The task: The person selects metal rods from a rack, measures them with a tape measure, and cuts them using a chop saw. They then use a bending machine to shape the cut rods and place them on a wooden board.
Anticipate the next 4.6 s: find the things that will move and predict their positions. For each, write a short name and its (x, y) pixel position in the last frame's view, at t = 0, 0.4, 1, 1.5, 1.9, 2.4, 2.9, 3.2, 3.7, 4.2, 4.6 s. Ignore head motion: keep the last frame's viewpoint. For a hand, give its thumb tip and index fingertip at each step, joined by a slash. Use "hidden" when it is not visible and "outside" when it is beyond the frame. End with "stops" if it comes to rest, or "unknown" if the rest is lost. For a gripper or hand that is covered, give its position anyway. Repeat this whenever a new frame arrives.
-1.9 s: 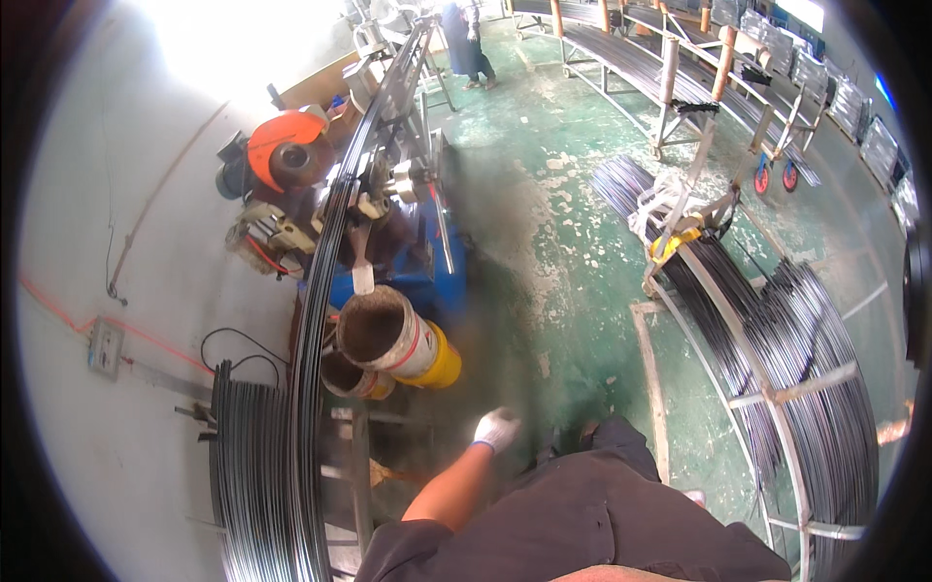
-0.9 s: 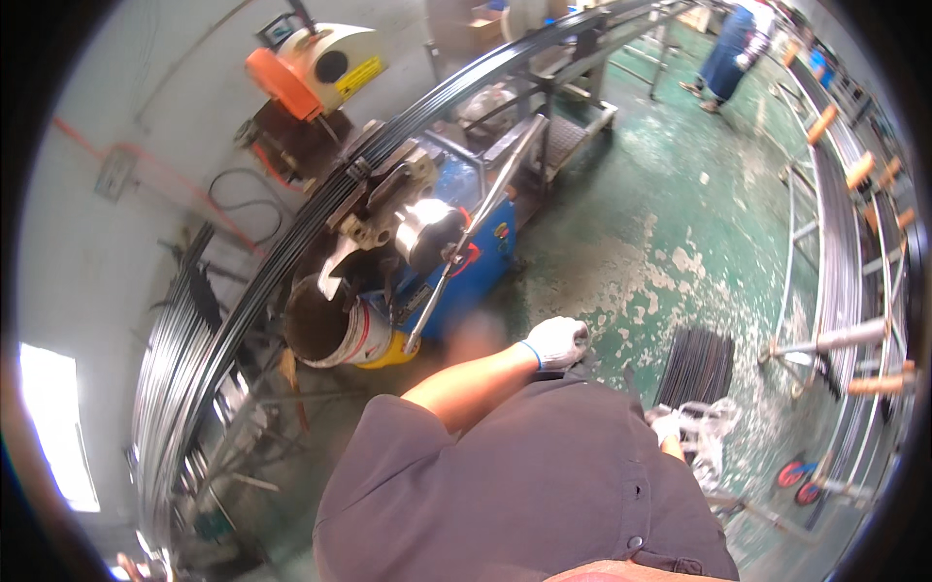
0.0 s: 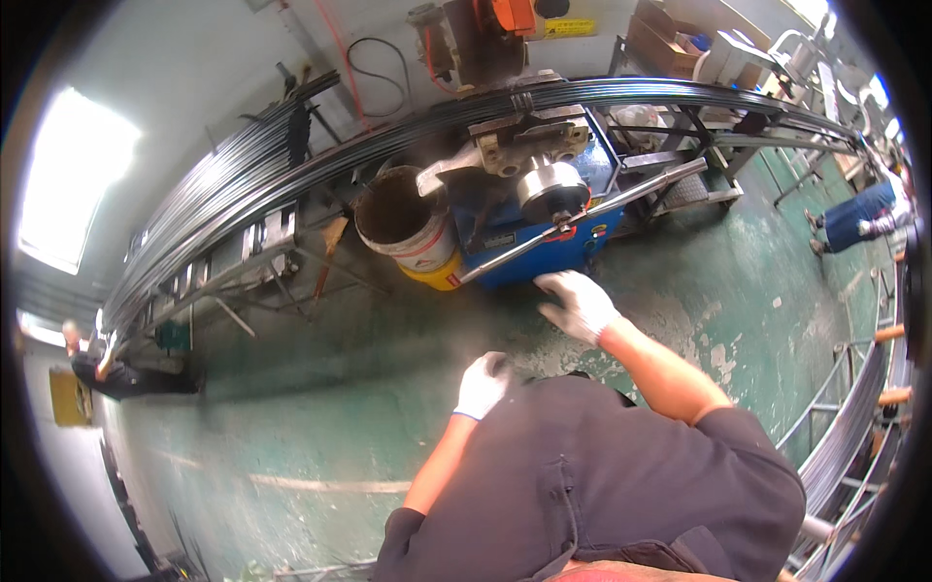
small bunch of dark metal rods: hidden hidden hidden hidden hidden hidden (236, 178) (236, 184) (226, 185) (231, 170) (265, 152)
left hand: (507, 365)/(504, 358) (407, 358)/(402, 351) (375, 385)/(373, 382) (299, 362)/(299, 359) (296, 342)/(297, 337) (238, 312)/(238, 310) (212, 249)/(212, 243) (204, 242)/(204, 237) (192, 226)/(183, 221) (177, 220)/(178, 215) (201, 204)/(202, 197)
right hand: (547, 307)/(542, 282) (423, 173)/(409, 128) (445, 150)/(432, 103) (399, 166)/(381, 128) (287, 157)/(287, 137) (270, 162)/(262, 139) (273, 158)/(277, 154) (275, 162)/(279, 160) (252, 166)/(258, 154) (267, 133)/(269, 127) (347, 109)/(344, 99)

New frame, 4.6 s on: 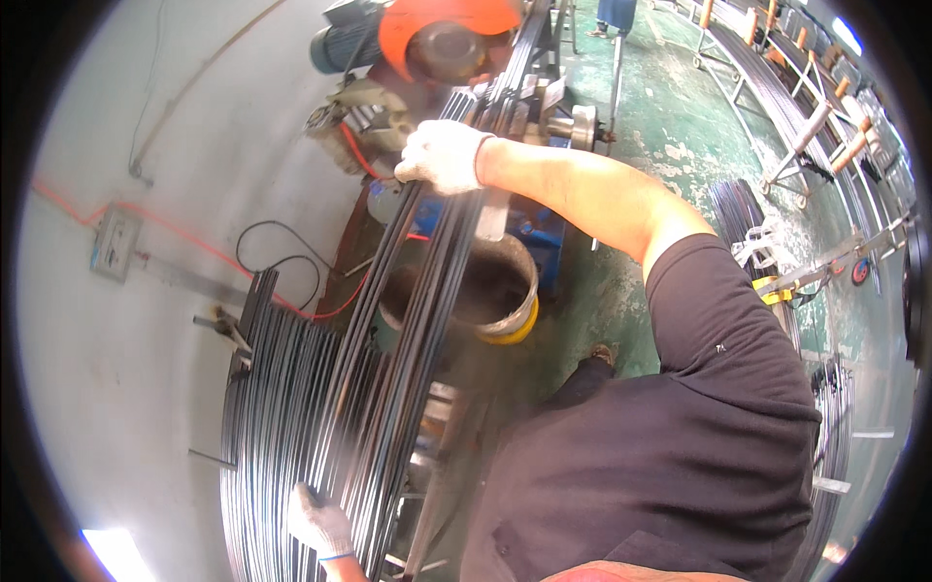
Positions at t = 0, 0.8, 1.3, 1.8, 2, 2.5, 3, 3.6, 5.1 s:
small bunch of dark metal rods: (357, 327) (487, 128) (522, 50) (546, 9) (547, 1) outside outside outside hidden
left hand: (314, 496)/(307, 488) (490, 204)/(474, 200) (532, 91)/(523, 90) (547, 32)/(542, 30) (550, 22)/(545, 19) (552, 2)/outside outside outside (639, 44)/(637, 49)
right hand: (432, 178)/(415, 174) (660, 91)/(657, 87) (594, 24)/(591, 35) outside outside outside outside outside (593, 14)/(587, 13)

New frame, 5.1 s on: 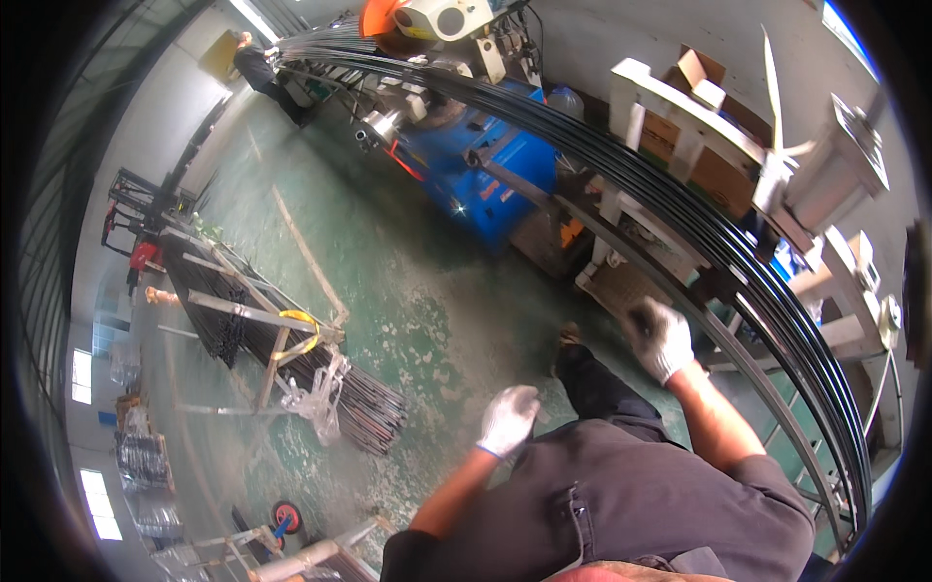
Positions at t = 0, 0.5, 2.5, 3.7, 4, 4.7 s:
long bundle of dark metal rods: (561, 134) (449, 77) (343, 61) (332, 63) (330, 63) (325, 59)
left hand: (536, 401)/(533, 390) (405, 299)/(401, 294) (325, 62)/(327, 53) (321, 68)/(325, 55) (325, 58)/(328, 51) (321, 60)/(324, 56)
right hand: (625, 322)/(636, 312) (469, 104)/(480, 67) (358, 76)/(364, 57) (344, 59)/(353, 59) (343, 61)/(353, 62) (333, 61)/(336, 56)

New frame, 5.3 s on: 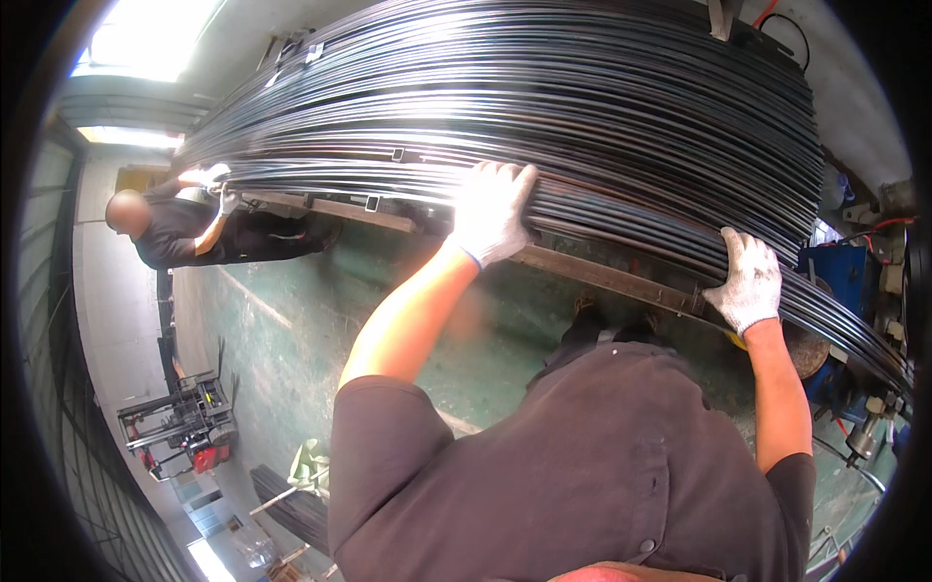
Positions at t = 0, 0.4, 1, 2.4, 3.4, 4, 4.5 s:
long bundle of dark metal rods: (619, 226) (689, 235) (767, 283) (887, 377) hidden hidden hidden
left hand: (534, 223)/(533, 173) (539, 224)/(538, 172) (550, 205)/(564, 190) (816, 320)/(845, 297) (842, 334)/(864, 301) (857, 341)/(873, 318) (865, 349)/(880, 325)
right hand: (715, 289)/(729, 228) (720, 274)/(723, 258) (766, 304)/(783, 271) (869, 358)/(890, 341) unknown

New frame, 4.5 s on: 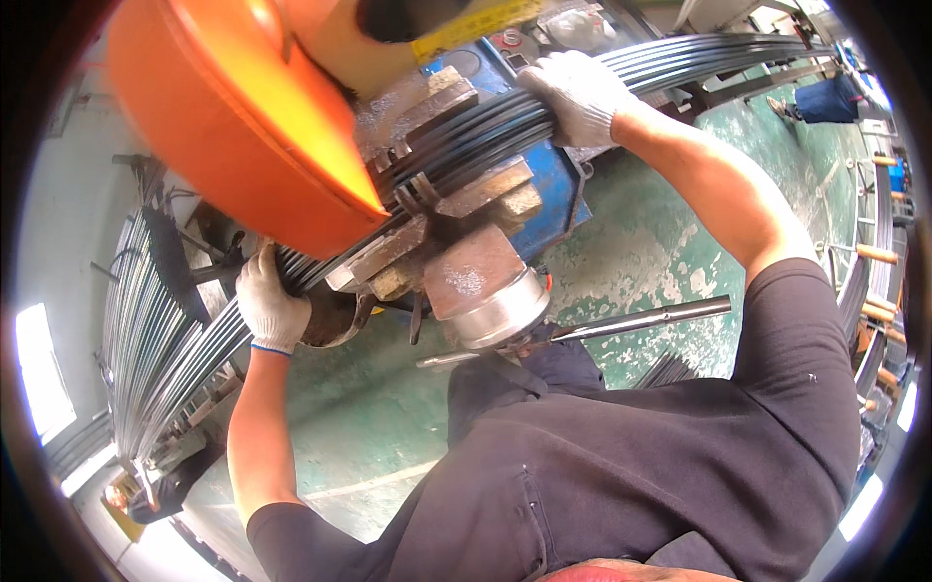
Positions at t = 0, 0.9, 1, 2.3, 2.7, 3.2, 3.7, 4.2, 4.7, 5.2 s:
long bundle of dark metal rods: (415, 175) (430, 185) (451, 173) (507, 220) stops
left hand: (288, 285)/(272, 245) (346, 235)/(317, 180) (342, 247)/(307, 192) (373, 366)/(360, 349) (382, 368)/(373, 354) (445, 337)/(443, 323) (548, 309)/(545, 300) (606, 248)/(599, 245) (737, 166)/(732, 163) (789, 191)/(780, 186)
right hand: (556, 116)/(533, 83) (585, 147)/(535, 58) (564, 148)/(517, 63) (700, 245)/(710, 242) (616, 343)/(626, 342) (626, 393)/(632, 393) (666, 353)/(667, 349) (747, 312)/(745, 313) (703, 346)/(697, 350) (823, 271)/(822, 272)

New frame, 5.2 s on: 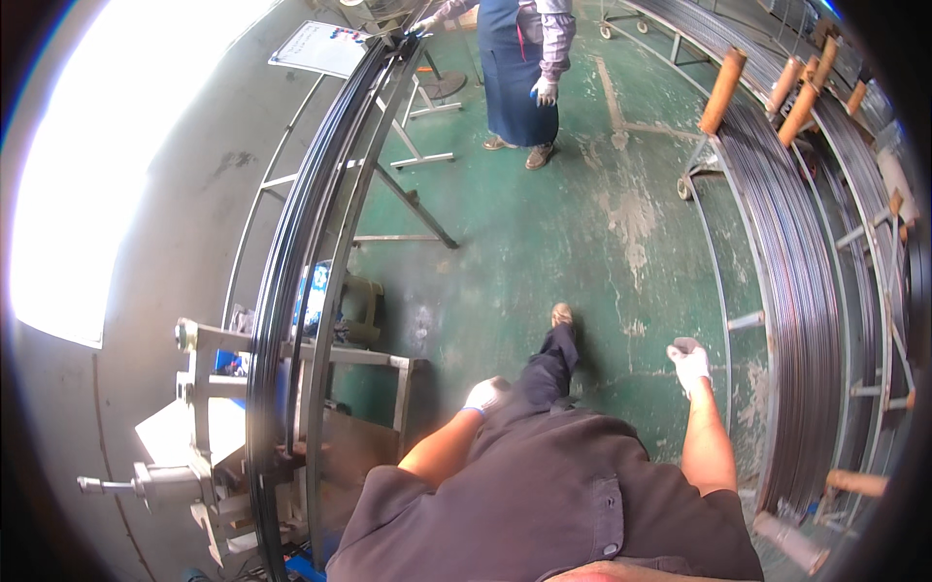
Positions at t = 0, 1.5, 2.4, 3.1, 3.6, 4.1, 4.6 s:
left hand: (511, 388)/(505, 387) (556, 71)/(555, 76) (543, 2)/(543, 5) outside outside outside outside
right hand: (669, 352)/(675, 343) (642, 82)/(645, 86) (603, 6)/(607, 9) outside outside outside outside

